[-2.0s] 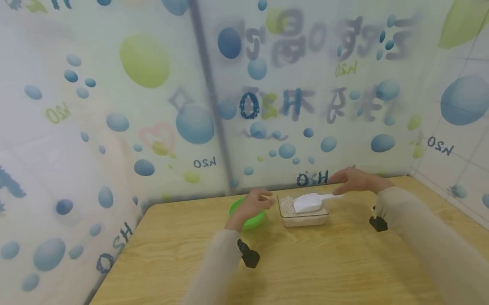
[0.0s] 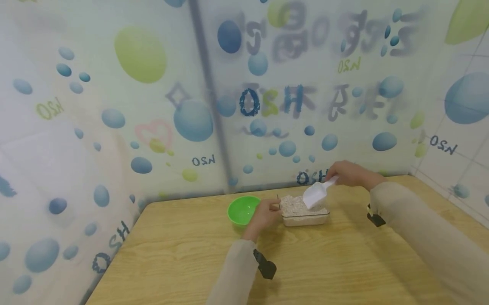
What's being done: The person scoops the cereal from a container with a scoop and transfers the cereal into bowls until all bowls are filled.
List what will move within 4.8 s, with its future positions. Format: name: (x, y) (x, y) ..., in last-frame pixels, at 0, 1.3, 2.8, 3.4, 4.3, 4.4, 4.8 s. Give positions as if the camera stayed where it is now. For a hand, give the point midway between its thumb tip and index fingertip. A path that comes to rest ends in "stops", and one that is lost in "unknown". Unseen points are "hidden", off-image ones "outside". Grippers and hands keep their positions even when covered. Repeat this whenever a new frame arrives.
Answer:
white plastic scoop: (317, 193) (311, 197) (302, 200) (308, 194) (285, 188) (282, 188) (270, 191)
left hand: (278, 207) (278, 206) (279, 205) (276, 206) (249, 196) (244, 195) (226, 197)
right hand: (326, 182) (322, 191) (313, 195) (321, 190) (299, 185) (296, 185) (284, 186)

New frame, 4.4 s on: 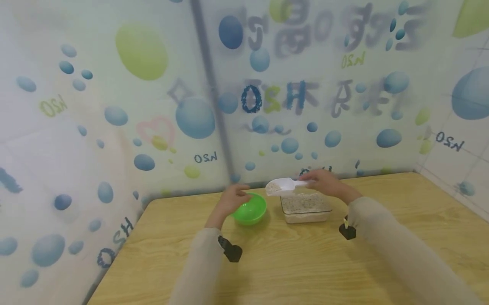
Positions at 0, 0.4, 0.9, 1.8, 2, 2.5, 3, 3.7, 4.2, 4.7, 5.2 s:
white plastic scoop: (284, 186) (271, 188) (263, 195) (255, 197) (255, 199) (257, 197) (261, 193) (288, 183) (312, 187) (318, 183) (317, 189)
left hand: (246, 193) (228, 195) (229, 205) (228, 208) (229, 208) (228, 208) (227, 208) (258, 200) (279, 204) stops
right hand: (298, 182) (286, 183) (276, 189) (263, 187) (261, 188) (261, 185) (266, 181) (297, 173) (319, 175) (322, 172) (321, 179)

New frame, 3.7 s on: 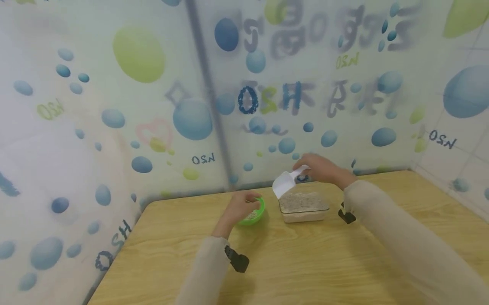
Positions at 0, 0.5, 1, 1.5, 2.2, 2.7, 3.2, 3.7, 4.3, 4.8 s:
white plastic scoop: (286, 182) (309, 186) (315, 183) (314, 188) (311, 191) (311, 193) (309, 196) (305, 197) (308, 196) (309, 194)
left hand: (256, 200) (277, 204) stops
right hand: (294, 172) (316, 174) (319, 171) (318, 178) (318, 183) (320, 185) (317, 190) (314, 192) (319, 191) (322, 189)

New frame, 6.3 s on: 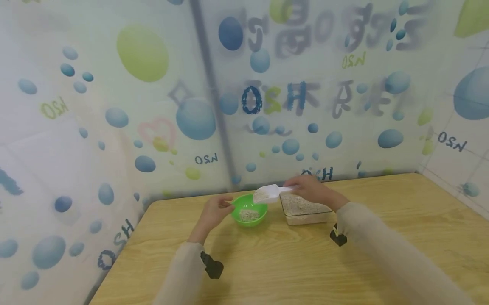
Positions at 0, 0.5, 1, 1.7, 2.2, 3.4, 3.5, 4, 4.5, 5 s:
white plastic scoop: (270, 193) (258, 198) (252, 204) (256, 204) (260, 196) (297, 185) (301, 187) (313, 190) (317, 191) (317, 195)
left hand: (229, 203) (229, 212) (230, 211) (229, 212) (229, 212) (252, 205) (257, 205) (280, 208) stops
right hand: (283, 189) (269, 193) (262, 196) (263, 193) (265, 185) (306, 175) (310, 177) (321, 179) (319, 180) (319, 183)

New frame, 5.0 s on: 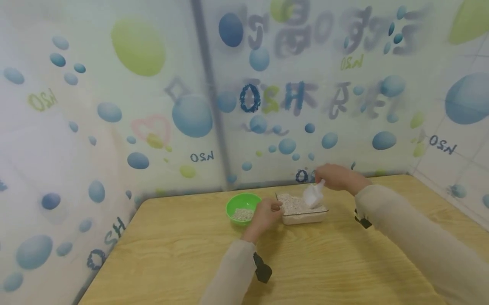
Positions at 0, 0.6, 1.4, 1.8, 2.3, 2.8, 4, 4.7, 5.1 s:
white plastic scoop: (313, 195) (307, 198) (308, 198) (309, 196) (311, 196) (312, 187) (271, 188) (261, 192) (258, 192)
left hand: (279, 208) (279, 208) (279, 208) (280, 208) (279, 206) (274, 204) (222, 204) (225, 211) (226, 210)
right hand: (316, 183) (314, 192) (320, 193) (323, 192) (324, 193) (326, 186) (284, 184) (273, 186) (268, 183)

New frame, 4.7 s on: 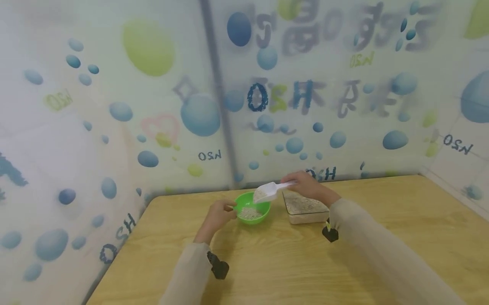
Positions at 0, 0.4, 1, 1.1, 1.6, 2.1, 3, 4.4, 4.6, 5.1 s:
white plastic scoop: (268, 191) (265, 190) (266, 191) (266, 191) (269, 189) (279, 183) (316, 189) (309, 197) (307, 200) (306, 201)
left hand: (232, 209) (233, 209) (233, 208) (232, 209) (233, 208) (238, 204) (286, 207) stops
right hand: (280, 185) (275, 182) (272, 183) (273, 183) (274, 181) (287, 176) (324, 182) (316, 191) stops

